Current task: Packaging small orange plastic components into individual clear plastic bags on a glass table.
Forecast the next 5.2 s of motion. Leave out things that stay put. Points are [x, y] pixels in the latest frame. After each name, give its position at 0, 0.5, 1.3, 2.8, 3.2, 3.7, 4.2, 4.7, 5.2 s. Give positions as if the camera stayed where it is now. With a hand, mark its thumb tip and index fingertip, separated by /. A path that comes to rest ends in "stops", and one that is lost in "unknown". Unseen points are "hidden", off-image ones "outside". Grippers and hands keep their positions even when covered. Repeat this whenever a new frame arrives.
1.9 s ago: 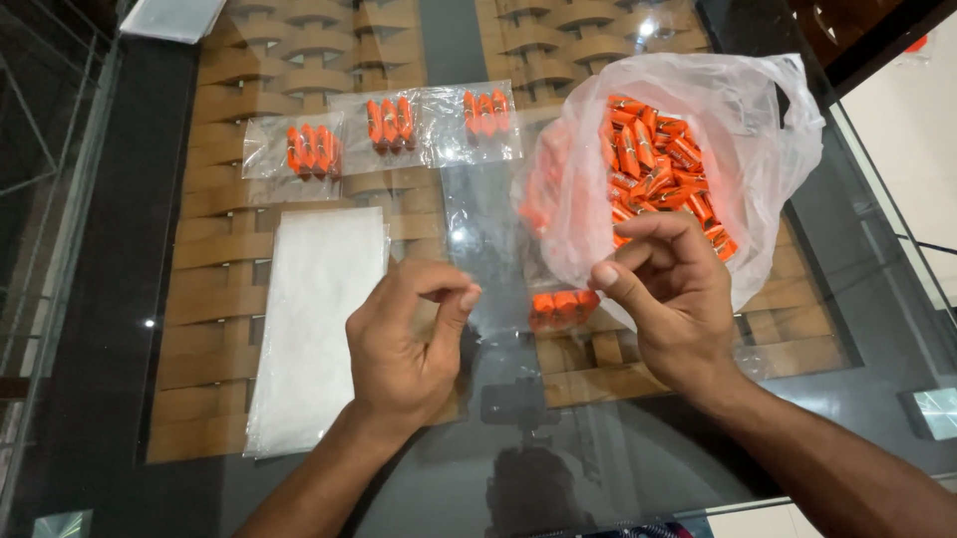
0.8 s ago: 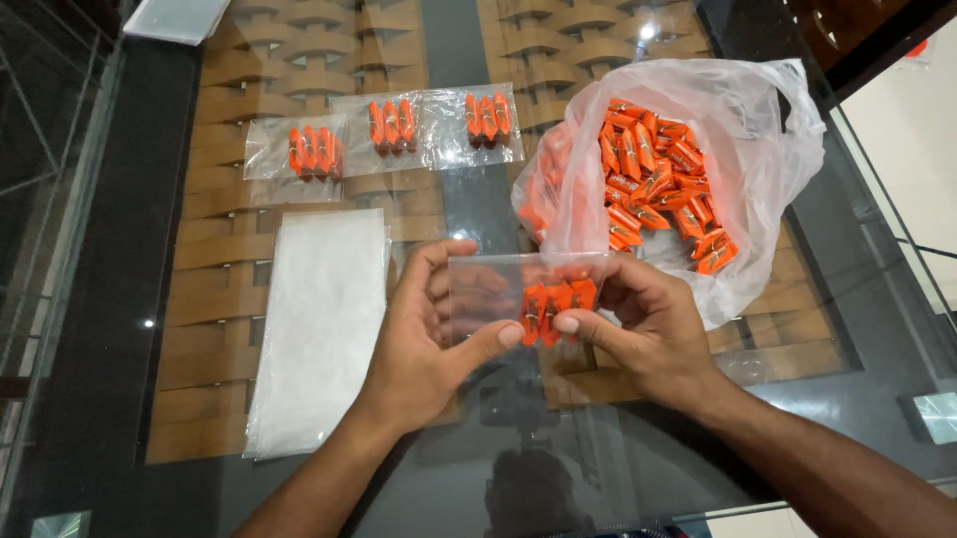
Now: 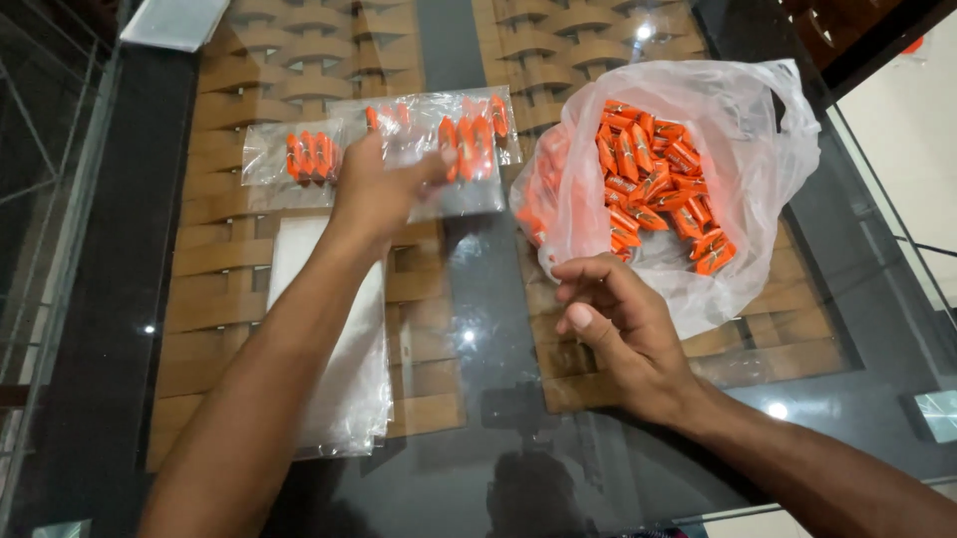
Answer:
clear packet of orange components: [452, 154] [472, 112] [487, 121] [470, 121] stops
clear packet of orange components: [295, 155] [295, 155] [295, 155] [313, 157] [300, 154] [301, 138] [284, 139] stops
clear plastic sleeve bag: [347, 351] [347, 351] [347, 351] [347, 351] [347, 351] [347, 351] [347, 351] [321, 338] [461, 334]
left hand: [454, 153]/[437, 145] [483, 108]/[421, 82] [483, 132]/[492, 111] [319, 164]/[300, 103] [307, 166]/[280, 119] [309, 149]/[280, 105] [300, 230]/[302, 187] [337, 344]/[324, 291] [491, 377]/[495, 305]
right hand: [577, 309]/[556, 277] [573, 319]/[547, 292] [573, 324]/[544, 300] [560, 332]/[536, 310] [558, 335]/[530, 315] [568, 337]/[535, 324] [634, 235]/[636, 230] [621, 239]/[631, 236] [617, 331]/[555, 268]

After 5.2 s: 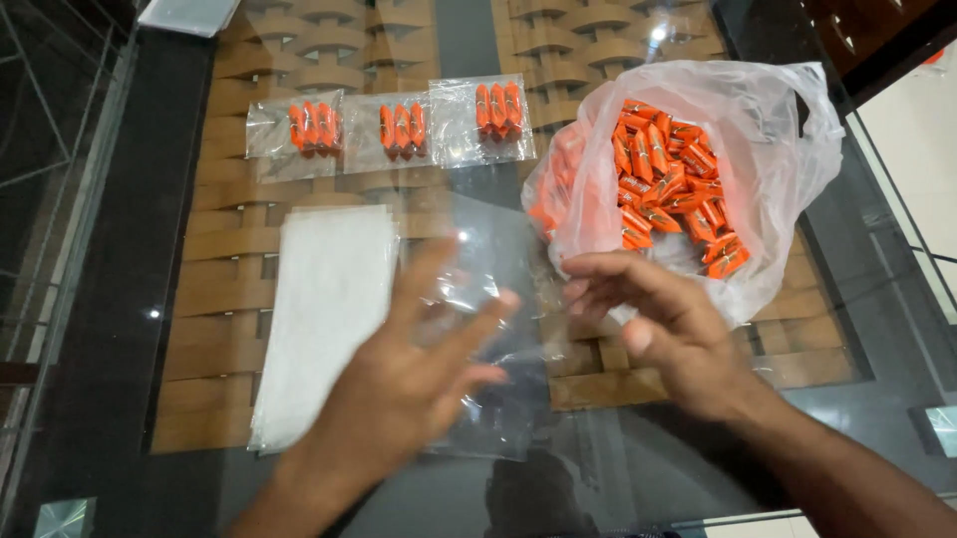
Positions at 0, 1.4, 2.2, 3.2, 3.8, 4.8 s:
clear plastic sleeve bag: [481, 329] [539, 345] [535, 352] [541, 320] [557, 258] [542, 283]
left hand: [500, 373]/[510, 301] [524, 323]/[522, 312] [525, 327]/[518, 312] [508, 317]/[511, 291] [469, 296]/[454, 222] [479, 287]/[486, 280]
right hand: [634, 332]/[570, 266] [716, 268]/[708, 227] [661, 248]/[658, 229] [606, 294]/[611, 263] [649, 254]/[673, 238] [683, 214]/[666, 247]

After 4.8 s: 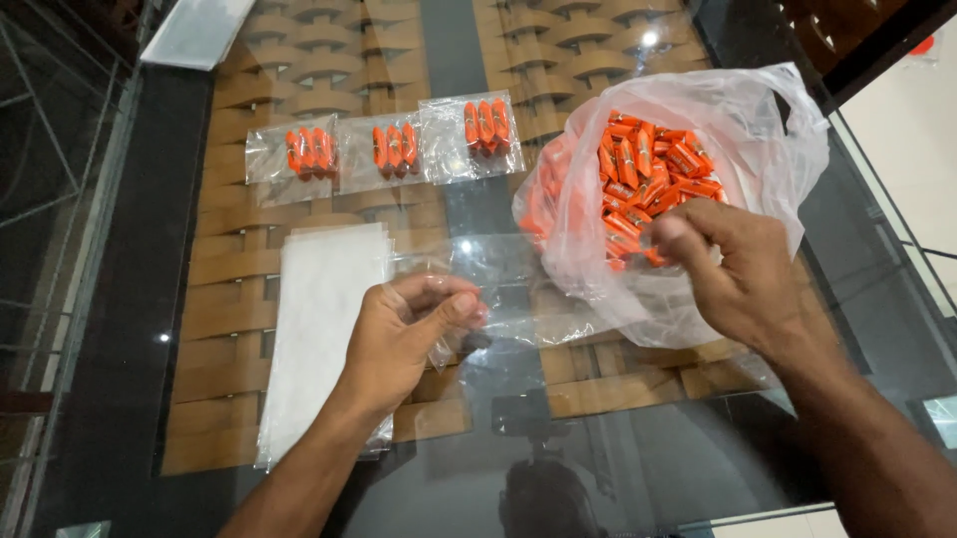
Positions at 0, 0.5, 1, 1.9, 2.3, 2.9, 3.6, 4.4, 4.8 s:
clear plastic sleeve bag: [526, 291] [522, 309] [525, 301] [518, 288] [517, 281] stops
orange plastic component: hidden hidden hidden [662, 248] [679, 240] [631, 256] [630, 252] [654, 253] [623, 261]
left hand: [471, 297]/[478, 290] [491, 316]/[487, 321] [475, 300]/[479, 311] [461, 290]/[466, 299] [457, 285]/[462, 295] [460, 286]/[465, 293] [457, 283]/[461, 288] [461, 284]/[464, 304] [458, 285]/[466, 296]
right hand: [663, 219]/[652, 252] [661, 288]/[650, 281] [684, 280]/[679, 281] [650, 261]/[647, 243] [666, 239]/[697, 228] [647, 260]/[639, 230] [635, 266]/[645, 248] [656, 265]/[676, 243] [639, 263]/[629, 240]

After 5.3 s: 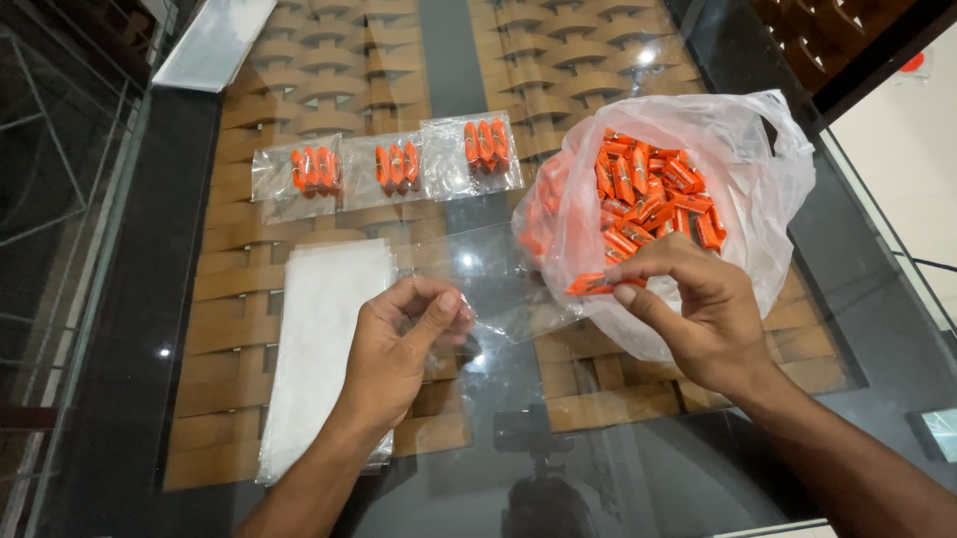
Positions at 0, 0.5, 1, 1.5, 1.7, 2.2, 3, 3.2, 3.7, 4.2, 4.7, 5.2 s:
clear plastic sleeve bag: [516, 290] [525, 316] [538, 268] [505, 327] [497, 315] [505, 332] [505, 311] [516, 314] [532, 306] [534, 289] [540, 295] [553, 290]
orange plastic component: [601, 282] [574, 323] [607, 277] [524, 337] [512, 323] [506, 349] [505, 328] [502, 332] [531, 330] [534, 318] [531, 321] [544, 318]
left hand: [454, 296]/[464, 309] [470, 312]/[479, 313] [384, 325]/[436, 232] [523, 350]/[529, 321] [507, 332]/[508, 305] [523, 341]/[520, 332] [500, 328]/[511, 311] [510, 332]/[518, 316] [494, 332]/[509, 311] [500, 330]/[500, 305] [498, 323]/[498, 303] [506, 346]/[509, 308]
right hand: [617, 292]/[611, 278] [627, 322]/[591, 332] [639, 300]/[638, 284] [569, 375]/[547, 344] [562, 395]/[531, 340] [561, 414]/[529, 326] [571, 354]/[540, 320] [544, 385]/[531, 337] [565, 352]/[553, 324] [574, 330]/[558, 308] [551, 354]/[553, 316] [577, 325]/[569, 305]

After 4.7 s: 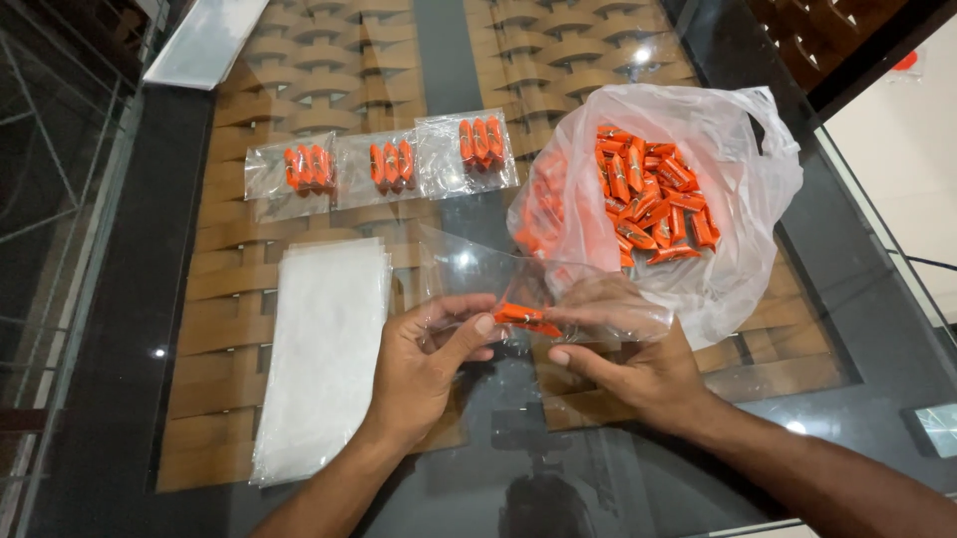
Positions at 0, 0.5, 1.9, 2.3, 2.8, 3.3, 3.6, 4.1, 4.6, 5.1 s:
clear plastic sleeve bag: [535, 293] [549, 287] [538, 317] [544, 312] [540, 317] [524, 274] [520, 253] [509, 264] stops
orange plastic component: [526, 318] [540, 315] [524, 341] [518, 342] [513, 344] [477, 307] [460, 299] [447, 304] stops
left hand: [494, 321]/[494, 301] [502, 344]/[505, 306] [504, 329]/[521, 321] [520, 343]/[520, 314] [518, 346]/[526, 330] [465, 303]/[480, 291] [440, 288]/[449, 277] [439, 292]/[453, 284] [448, 295]/[456, 284] [451, 295]/[454, 277]
right hand: [547, 352]/[548, 314] [573, 323]/[565, 303] [550, 347]/[543, 292] [538, 358]/[533, 295] [540, 355]/[535, 292] [590, 309]/[593, 281] [648, 270]/[636, 269] [652, 249]/[642, 250] [630, 259]/[617, 233] [658, 246]/[652, 232]

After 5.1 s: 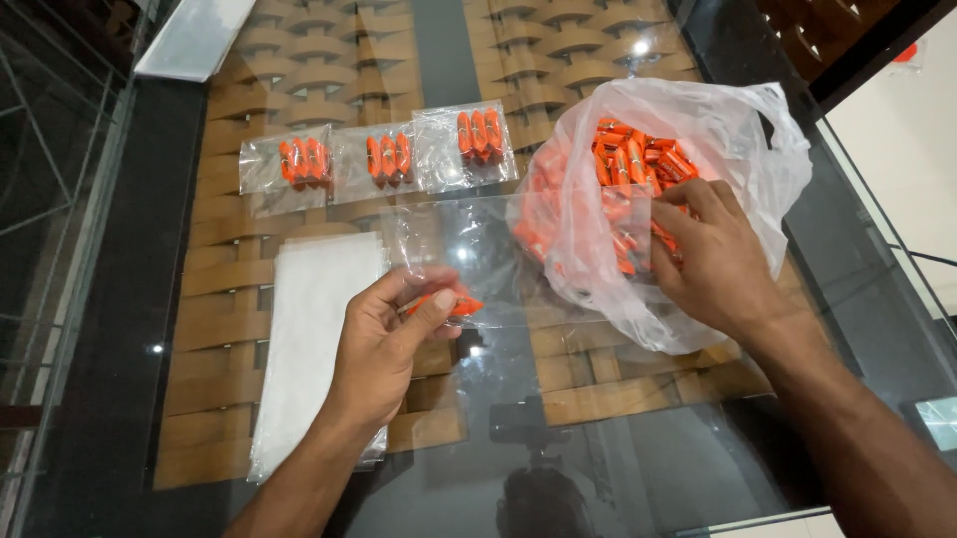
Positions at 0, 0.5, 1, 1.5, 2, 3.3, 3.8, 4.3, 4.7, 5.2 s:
clear plastic sleeve bag: [516, 260] [501, 246] [500, 247] [506, 250] [512, 253] [502, 247] stops
orange plastic component: [449, 305] [433, 291] [433, 292] [437, 293] [441, 295] [428, 289] stops
orange plastic component: [667, 232] [656, 211] [653, 236] [656, 232] [630, 236] [652, 219] [669, 213] [656, 241] [646, 246] [646, 244]
left hand: [451, 293]/[454, 274] [431, 282]/[436, 274] [429, 280]/[429, 266] [436, 279]/[438, 260] [440, 284]/[446, 269] [427, 276]/[433, 264] [424, 274]/[428, 265] stops
right hand: [659, 242]/[653, 227] [656, 222]/[651, 196] [650, 239]/[632, 216] [651, 235]/[649, 213] [645, 248]/[654, 227] [692, 225]/[702, 213] [715, 223]/[724, 218] [698, 237]/[700, 238] [690, 247]/[692, 247] [689, 245]/[690, 251]

